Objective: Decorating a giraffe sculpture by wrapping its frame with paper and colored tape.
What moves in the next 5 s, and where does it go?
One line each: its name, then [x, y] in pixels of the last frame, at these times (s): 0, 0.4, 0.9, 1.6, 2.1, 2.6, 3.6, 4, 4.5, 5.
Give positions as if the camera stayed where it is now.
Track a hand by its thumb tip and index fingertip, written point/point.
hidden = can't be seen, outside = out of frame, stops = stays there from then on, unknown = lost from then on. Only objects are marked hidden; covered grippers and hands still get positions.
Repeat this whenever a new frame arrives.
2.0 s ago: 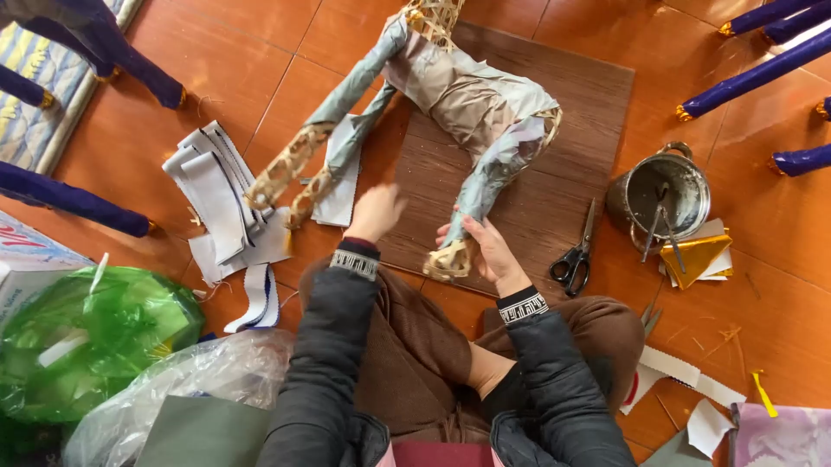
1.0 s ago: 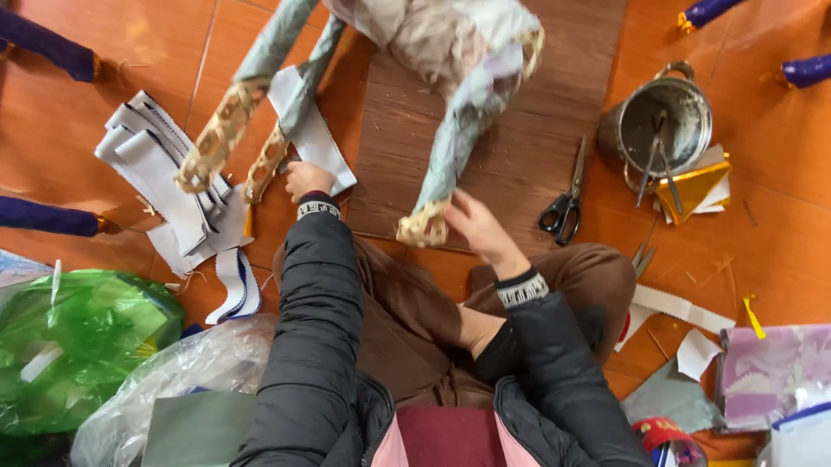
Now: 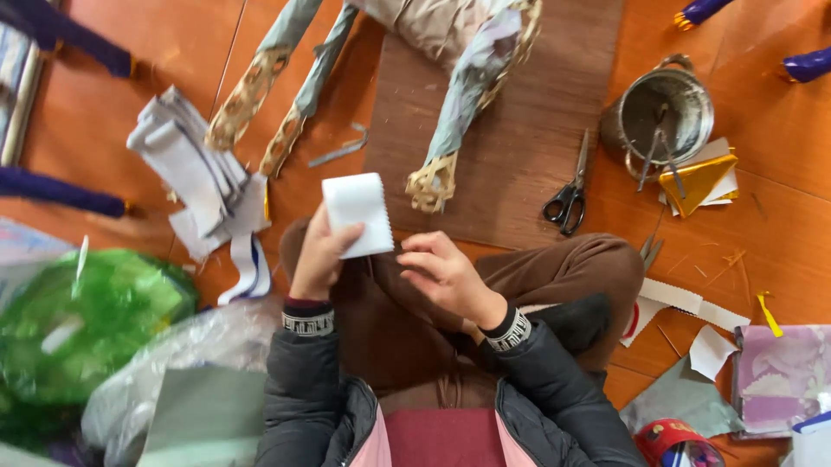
paper-wrapped bamboo giraffe frame: [439, 31] [439, 31] [439, 31] [439, 31] [439, 31] [439, 31] [446, 48] [449, 46] [453, 46] [457, 42]
long white serrated paper strip: [358, 214] [383, 271] [539, 374] [711, 431] [511, 335] stops
left hand: [366, 228]/[350, 194] [401, 332]/[393, 276] [537, 369]/[569, 275] [519, 401]/[570, 372] [536, 358]/[551, 337] [422, 222]/[419, 194] [450, 221]/[452, 214] [458, 213]/[457, 204] [464, 214]/[471, 170] [471, 201]/[474, 164]
right hand: [401, 273]/[396, 262] [406, 314]/[399, 314] [614, 389]/[597, 400] outside outside [497, 193]/[497, 173] [473, 181]/[457, 188] [477, 179]/[463, 190] [484, 175]/[475, 174] [462, 205]/[489, 158]

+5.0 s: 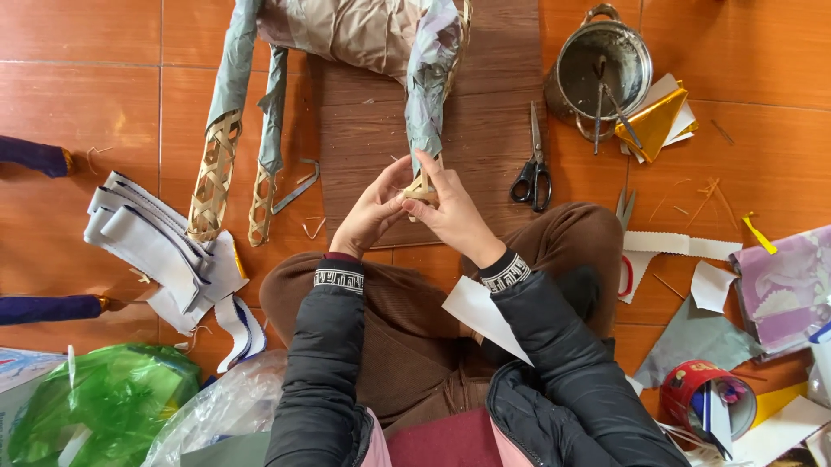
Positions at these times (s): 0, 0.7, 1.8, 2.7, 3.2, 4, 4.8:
paper-wrapped bamboo giraffe frame: [361, 32] [368, 28] [376, 27] [369, 36] [368, 39] [361, 48] [352, 68]
left hand: [410, 195]/[409, 155] [416, 157]/[440, 163] [439, 180]/[434, 156] [397, 173]/[409, 156] [406, 174]/[417, 173] [406, 176]/[430, 177] [410, 177]/[432, 176]
right hand: [400, 202]/[417, 147] [406, 198]/[439, 146] [412, 190]/[443, 147] [445, 202]/[439, 205] [407, 208]/[444, 210] [408, 199]/[445, 200] [407, 199]/[439, 205]

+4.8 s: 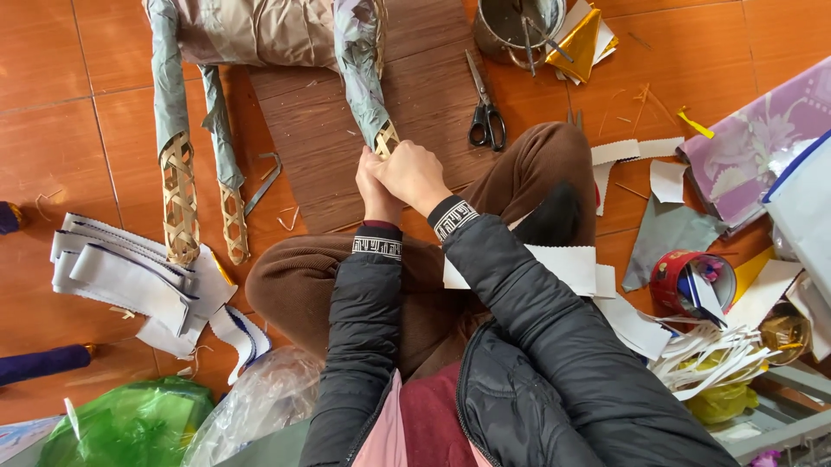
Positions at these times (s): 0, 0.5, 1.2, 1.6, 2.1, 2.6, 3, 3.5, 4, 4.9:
paper-wrapped bamboo giraffe frame: [279, 31] [285, 32] [302, 17] [302, 17] [300, 37] [291, 43] [279, 36] stops
large gray-green paper sheet: [275, 448] [275, 448] [275, 448] [275, 448] [275, 448] [275, 448] [275, 448] [275, 448] [275, 448] outside
left hand: [366, 149]/[387, 143] [358, 146]/[379, 140] [331, 189]/[353, 176] [332, 156]/[354, 137] [366, 193]/[371, 179] [369, 191]/[377, 180] [352, 190]/[351, 179] [295, 251]/[301, 258] [247, 354]/[227, 349] outside
right hand: [368, 160]/[401, 163] [362, 165]/[402, 167] [417, 182]/[405, 181] [413, 159]/[403, 181] [413, 166]/[409, 189] [414, 167]/[408, 185] [422, 182]/[427, 198] [472, 451]/outside outside [360, 341]/[354, 344]

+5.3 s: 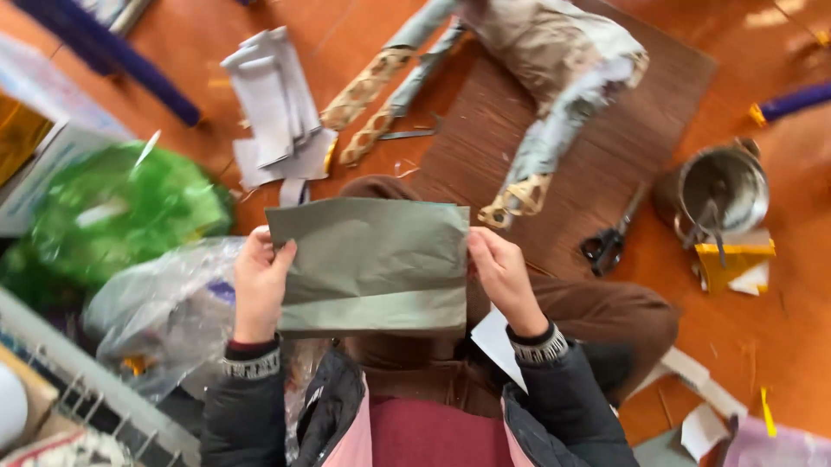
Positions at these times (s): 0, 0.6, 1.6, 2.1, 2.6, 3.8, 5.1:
large gray-green paper sheet: [371, 266] [340, 287] [416, 285] [419, 280] [424, 281] [435, 282] [430, 269]
left hand: [290, 240]/[283, 237] [259, 294]/[253, 283] [428, 258]/[442, 235] [424, 228]/[441, 220] [415, 230]/[425, 229] [413, 239]/[418, 237] [402, 229]/[404, 197]
right hand: [473, 238]/[455, 238] [486, 289]/[498, 291] [481, 275]/[487, 273] [498, 266]/[492, 256] [489, 266]/[497, 266] [477, 248]/[481, 223] [458, 311]/[451, 314]

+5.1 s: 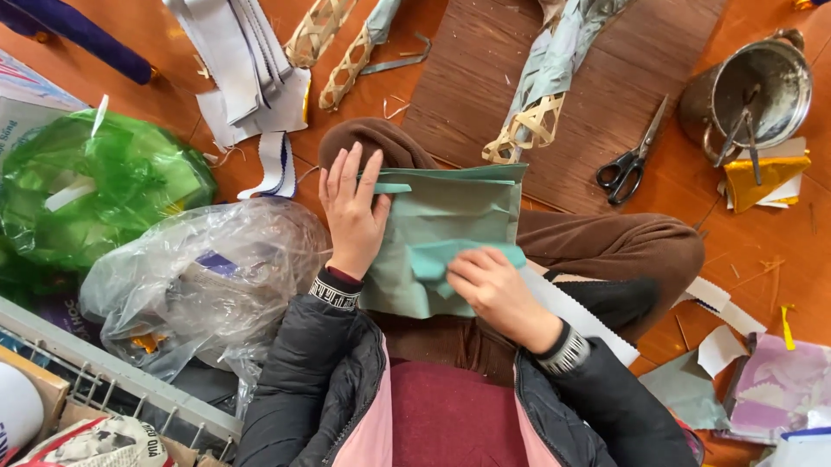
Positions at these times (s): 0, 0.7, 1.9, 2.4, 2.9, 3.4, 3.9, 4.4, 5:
paper-wrapped bamboo giraffe frame: [552, 19] [552, 19] [552, 19] [552, 19] [552, 19] outside outside outside outside
large gray-green paper sheet: [422, 227] [301, 186] [303, 212] stops
small torn green paper piece: [465, 259] [638, 253] [494, 142] [495, 128] [508, 127] [504, 130] [508, 132] [520, 157] [521, 166]
left hand: [384, 187]/[381, 151] [209, 205]/[204, 206] [472, 123]/[487, 131] [479, 128]/[497, 133] [518, 166]/[503, 137] [511, 158]/[493, 143] [517, 143]/[494, 129] [548, 129]/[532, 106] [542, 146]/[529, 119]
right hand: [453, 274]/[447, 277] [709, 234]/[718, 215] [569, 169]/[590, 153] [527, 182]/[532, 174] [549, 134]/[554, 138] [556, 122]/[556, 134] [553, 121]/[555, 136] [528, 130]/[533, 132] [539, 182]/[536, 173]

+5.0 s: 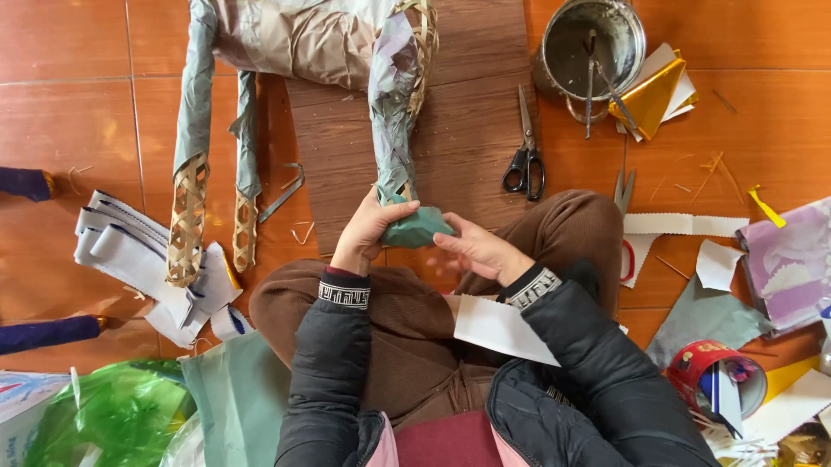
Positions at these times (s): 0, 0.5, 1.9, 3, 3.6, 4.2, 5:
paper-wrapped bamboo giraffe frame: [318, 44] [324, 51] [324, 53] [357, 31] [357, 35] [375, 28] [351, 54]
small torn green paper piece: [415, 227] [412, 221] [404, 224] [395, 225] [385, 238] [410, 227] [407, 242]
gold foil paper piece: [649, 97] [649, 97] [649, 97] [649, 97] [647, 97] [669, 75] [668, 135]
left hand: [419, 203]/[403, 180] [429, 207]/[409, 178] [422, 201]/[412, 186] [403, 203]/[409, 185] [392, 213]/[398, 221] [418, 205]/[421, 191] [416, 217]/[423, 221]
right hand: [433, 237]/[432, 224] [418, 204]/[432, 202] [406, 202]/[415, 193] [539, 160]/[554, 120] [640, 110]/[644, 121] [641, 108]/[644, 108] [673, 155]/[676, 149]

